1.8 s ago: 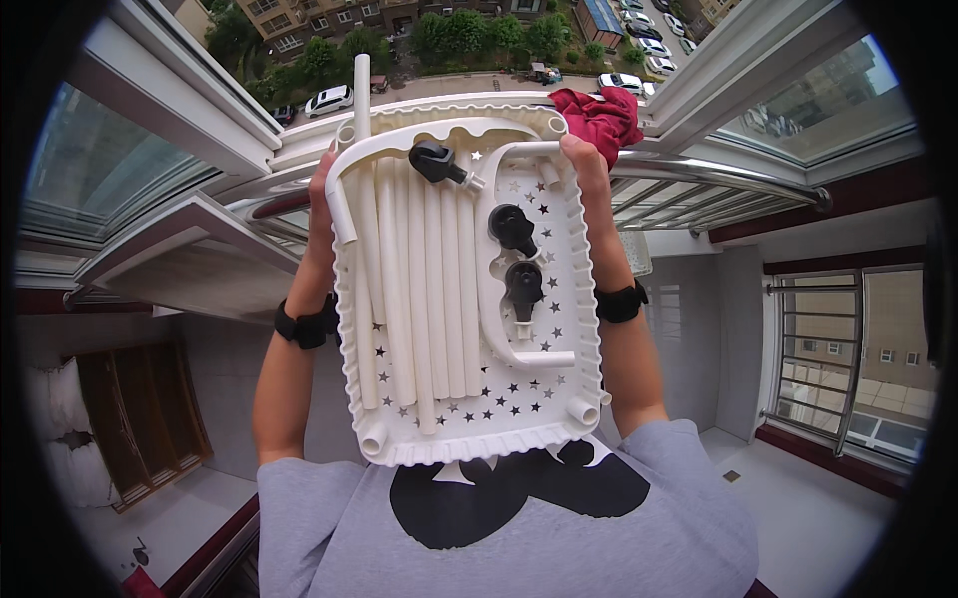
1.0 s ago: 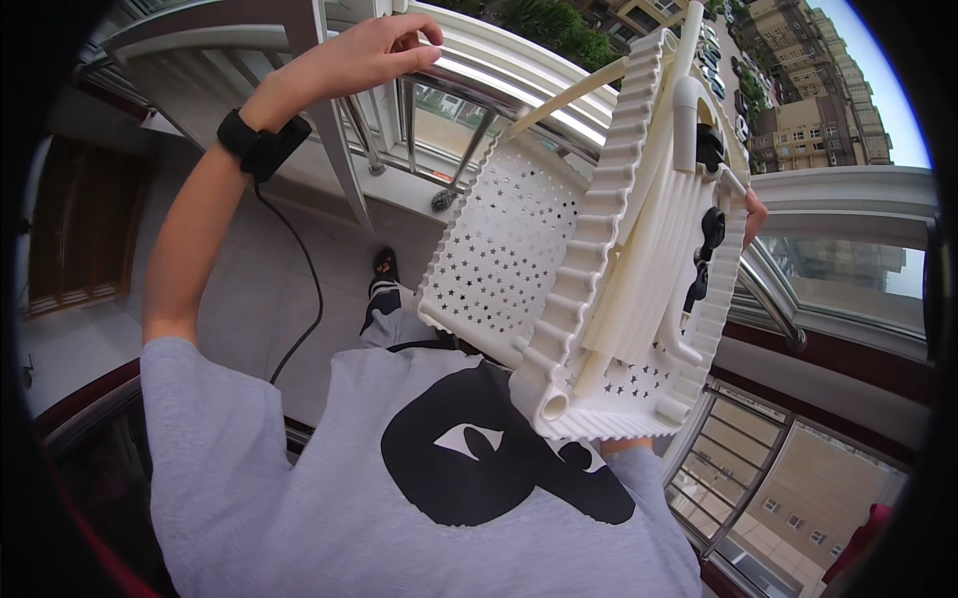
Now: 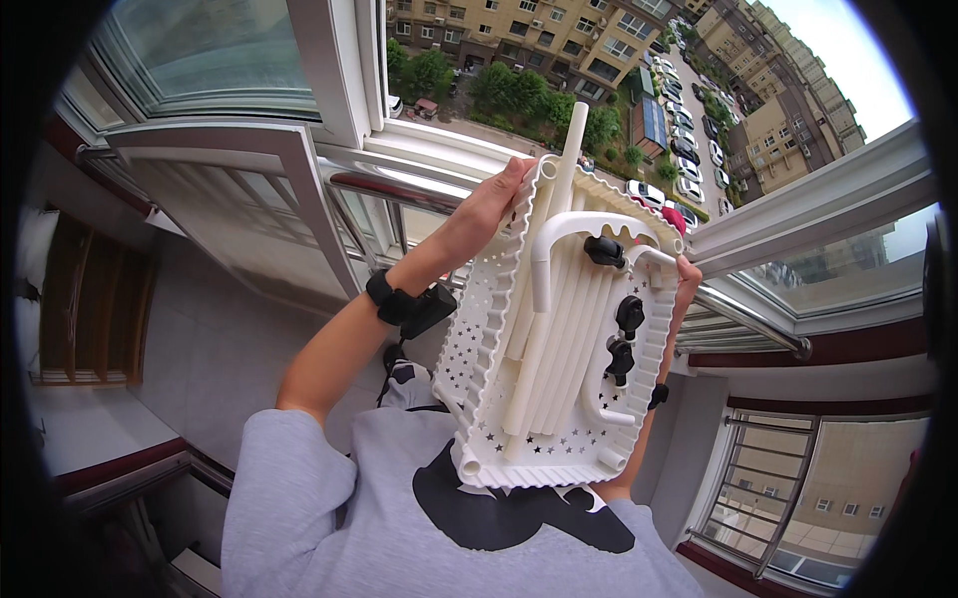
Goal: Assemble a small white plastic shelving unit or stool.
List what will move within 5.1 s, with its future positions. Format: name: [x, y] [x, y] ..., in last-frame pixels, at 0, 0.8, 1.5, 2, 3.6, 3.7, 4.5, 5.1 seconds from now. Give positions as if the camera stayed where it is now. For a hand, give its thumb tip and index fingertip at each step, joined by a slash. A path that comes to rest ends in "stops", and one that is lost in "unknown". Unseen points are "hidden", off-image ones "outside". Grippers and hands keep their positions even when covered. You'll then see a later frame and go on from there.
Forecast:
white plastic shelf unit with star-pattern trays: [561, 329] [526, 330] [547, 346] [543, 354] [525, 333] [525, 334] [565, 343] [559, 349]
left hand: [525, 154]/[559, 162] [452, 162]/[484, 170] unknown
right hand: [682, 259]/[659, 244] [655, 259]/[621, 267] [636, 264]/[610, 241] [638, 252]/[611, 230] [646, 242]/[618, 223] [652, 246]/[622, 227] [663, 259]/[630, 240] [660, 259]/[622, 237]

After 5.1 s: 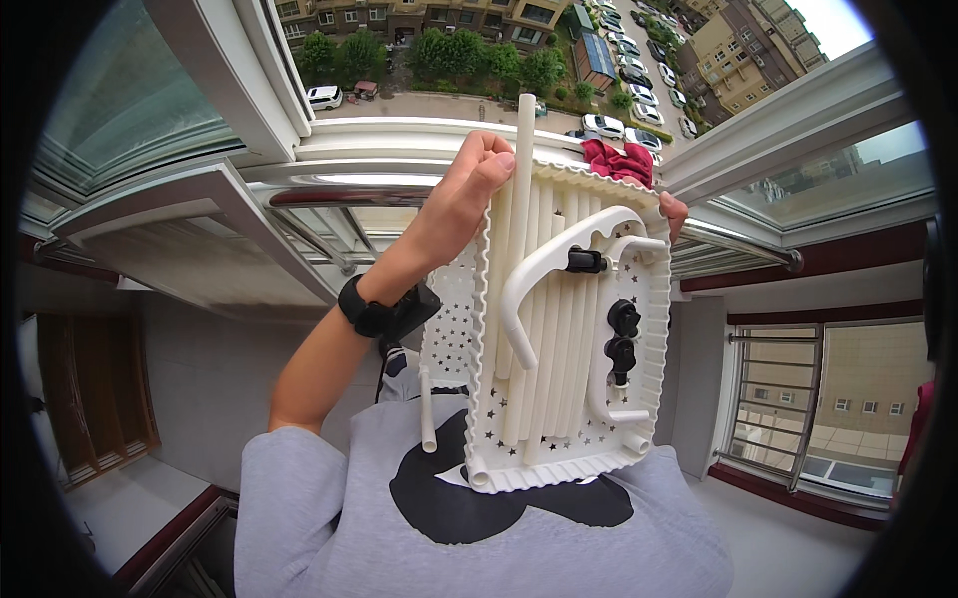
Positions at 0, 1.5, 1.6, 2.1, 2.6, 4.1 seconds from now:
white plastic tube: [519, 202] [519, 202] [515, 217] [520, 201] [726, 320] [729, 454]
left hand: [508, 158]/[508, 164] [475, 177]/[459, 145] [489, 173]/[473, 149] [400, 45]/[456, 60] [691, 145]/[697, 167] [492, 222]/[475, 207]
right hand: [640, 208]/[595, 191] [661, 311]/[659, 260] [664, 319]/[660, 268] [680, 334]/[676, 285] [595, 315]/[607, 288] [685, 459]/[674, 448]

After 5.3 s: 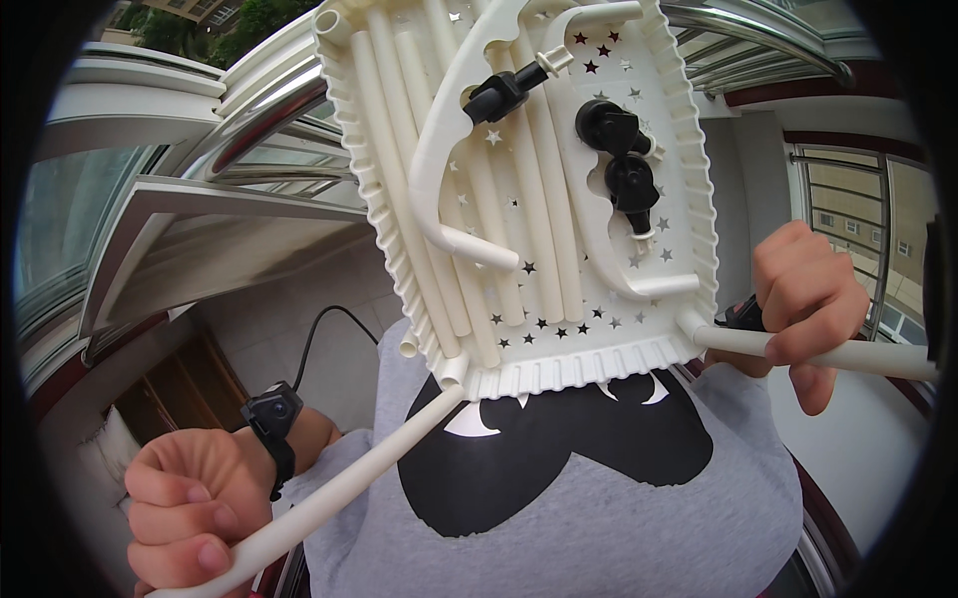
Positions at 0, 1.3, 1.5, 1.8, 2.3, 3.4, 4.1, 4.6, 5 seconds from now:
white plastic tube: [820, 351] [801, 397] [808, 292] [795, 400] [723, 145] hidden hidden [591, 115] [589, 118]
white plastic tube: [322, 501] [362, 512] [390, 579] [273, 468] [380, 207] hidden hidden hidden hidden
left hand: outside/[189, 568] [430, 515]/[383, 448] [478, 476]/outside [320, 434]/[130, 371] [385, 204]/[386, 203] [406, 201]/[420, 211] [409, 196]/[419, 209] [372, 266]/[378, 281] [327, 306]/[333, 323]
right hand: [786, 384]/[775, 356] [722, 368]/[719, 337] [713, 342]/[720, 335] [709, 382]/[697, 351] [671, 153]/[648, 155] [595, 192]/[577, 195] [597, 194]/[578, 193] [575, 163]/[557, 174] [578, 164]/[562, 184]

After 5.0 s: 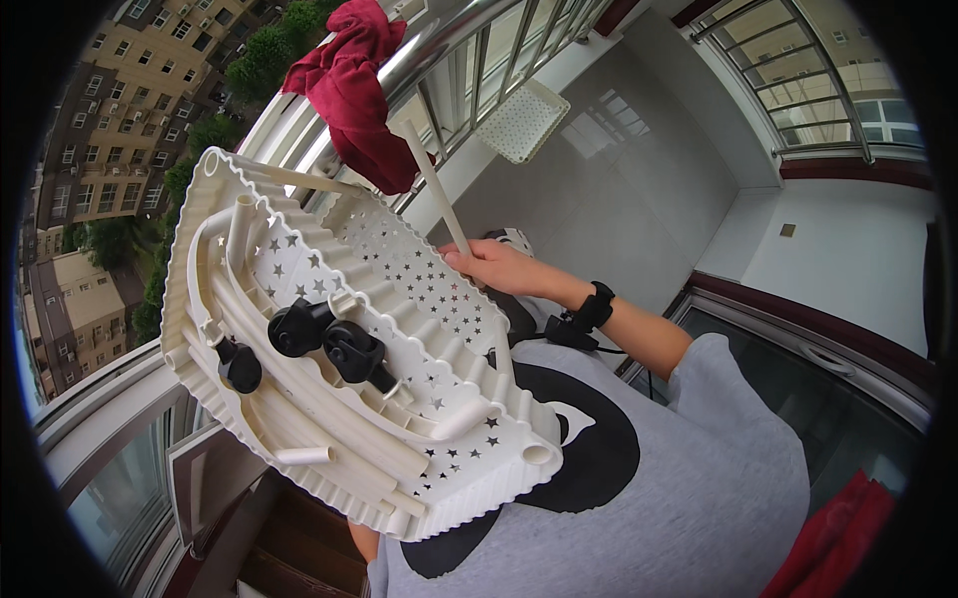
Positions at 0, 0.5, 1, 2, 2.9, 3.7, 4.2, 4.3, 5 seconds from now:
white plastic tube: [439, 194] [455, 180] [679, 267] [647, 449] [596, 385] [474, 275] [635, 438] [637, 454] [698, 407]
white plastic tube: hidden hidden [232, 528] outside outside [331, 594] outside outside outside
left hand: [352, 451]/[365, 459] [314, 388]/[327, 399] [198, 551]/[225, 535] outside outside outside/[363, 582] outside outside outside
right hand: [449, 252]/[452, 271] [454, 227]/[459, 250] [662, 405]/[597, 352] [490, 496]/[526, 437] [497, 479]/[486, 453] [481, 488]/[477, 473] [530, 470]/[483, 453] [533, 475]/[481, 449] [623, 427]/[568, 372]

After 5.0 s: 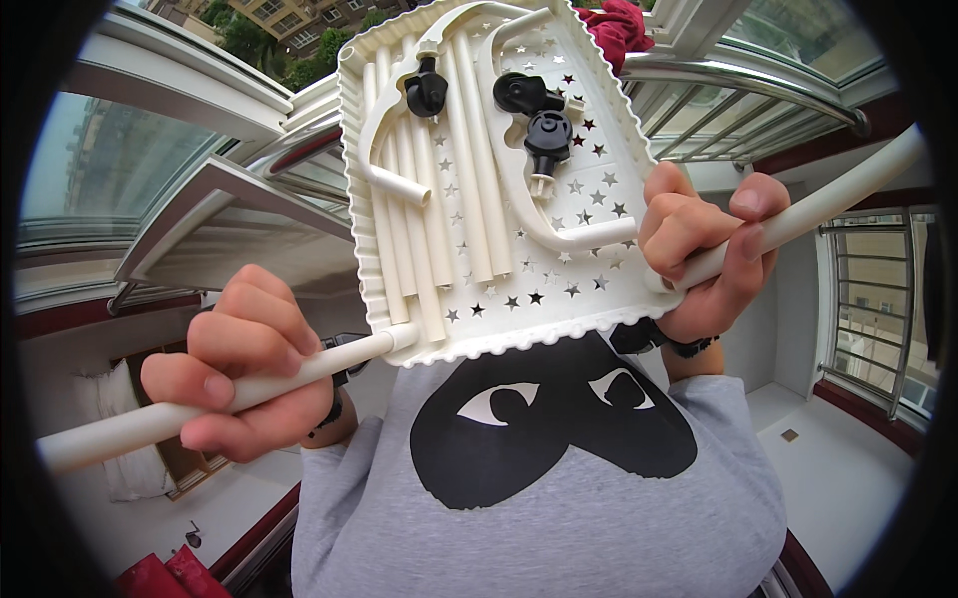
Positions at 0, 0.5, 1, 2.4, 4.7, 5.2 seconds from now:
white plastic shelf unit with star-pattern trays: [497, 176] [497, 176] [499, 165] [508, 167] [424, 154] [432, 143]
white plastic tube: [793, 221] [793, 211] [803, 205] [836, 194] [528, 260] [538, 324]
white plastic tube: [232, 395] [218, 396] [207, 348] [218, 350] hidden [189, 314]
left hand: [194, 464]/[220, 369] [397, 370]/[332, 256] [439, 352]/[338, 256] [318, 333]/[429, 227] [327, 281]/[274, 235] [332, 266]/[296, 228]
right hand: [746, 230]/[732, 171] [735, 224]/[723, 172] [761, 211]/[741, 167] [768, 191]/[745, 156] [604, 282]/[585, 246] [579, 291]/[588, 258]

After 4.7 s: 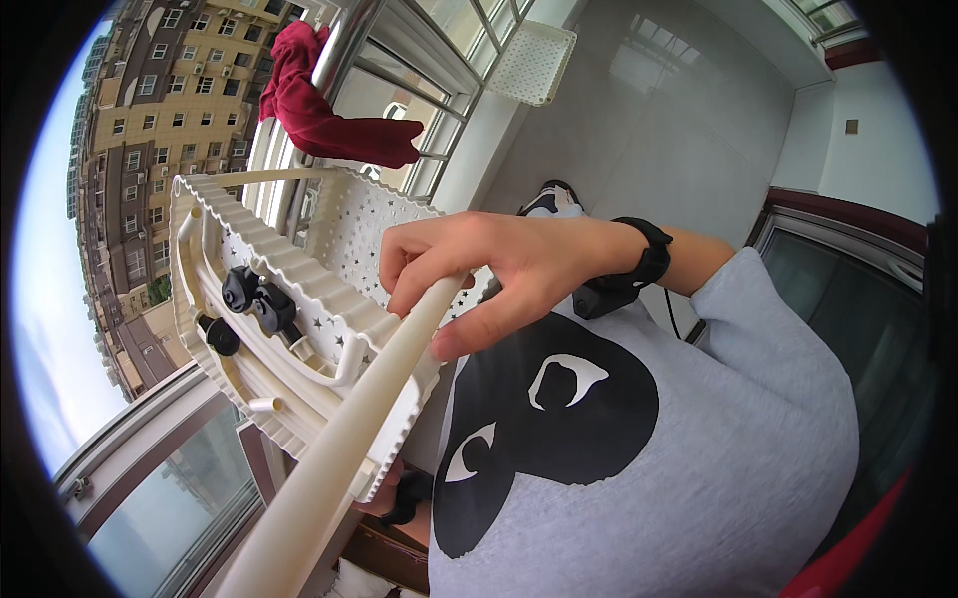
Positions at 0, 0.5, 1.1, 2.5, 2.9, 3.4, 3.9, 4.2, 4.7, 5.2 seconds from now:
white plastic shelf unit with star-pattern trays: [322, 306] [309, 305] [295, 305] [351, 312] [359, 365] [306, 383] [260, 432] [283, 413] [385, 299] [410, 252]
white plastic tube: [352, 434] [425, 443] [283, 412] [247, 276] [286, 390] [213, 412] [132, 441] [129, 417] [378, 227] [392, 235]
white plastic tube: hidden [311, 542] [305, 533] [282, 527] [329, 532] [314, 548] outside outside [334, 513] [341, 481]
left hand: [362, 445]/[311, 447] [350, 441]/[310, 441] [315, 462]/[327, 422] [350, 440]/[344, 405] [361, 465]/[373, 441] [321, 508]/[349, 501] [296, 557]/[296, 511] [319, 540]/[309, 490] [381, 428]/[394, 381] [384, 405]/[403, 369]
right hand: [440, 358]/[413, 326] [440, 374]/[429, 327] [370, 399]/[349, 275] [345, 307]/[410, 306] [358, 416]/[400, 382] [275, 436]/[332, 408] [191, 481]/[270, 460] [228, 496]/[306, 458] [480, 355]/[478, 322] [553, 308]/[517, 316]

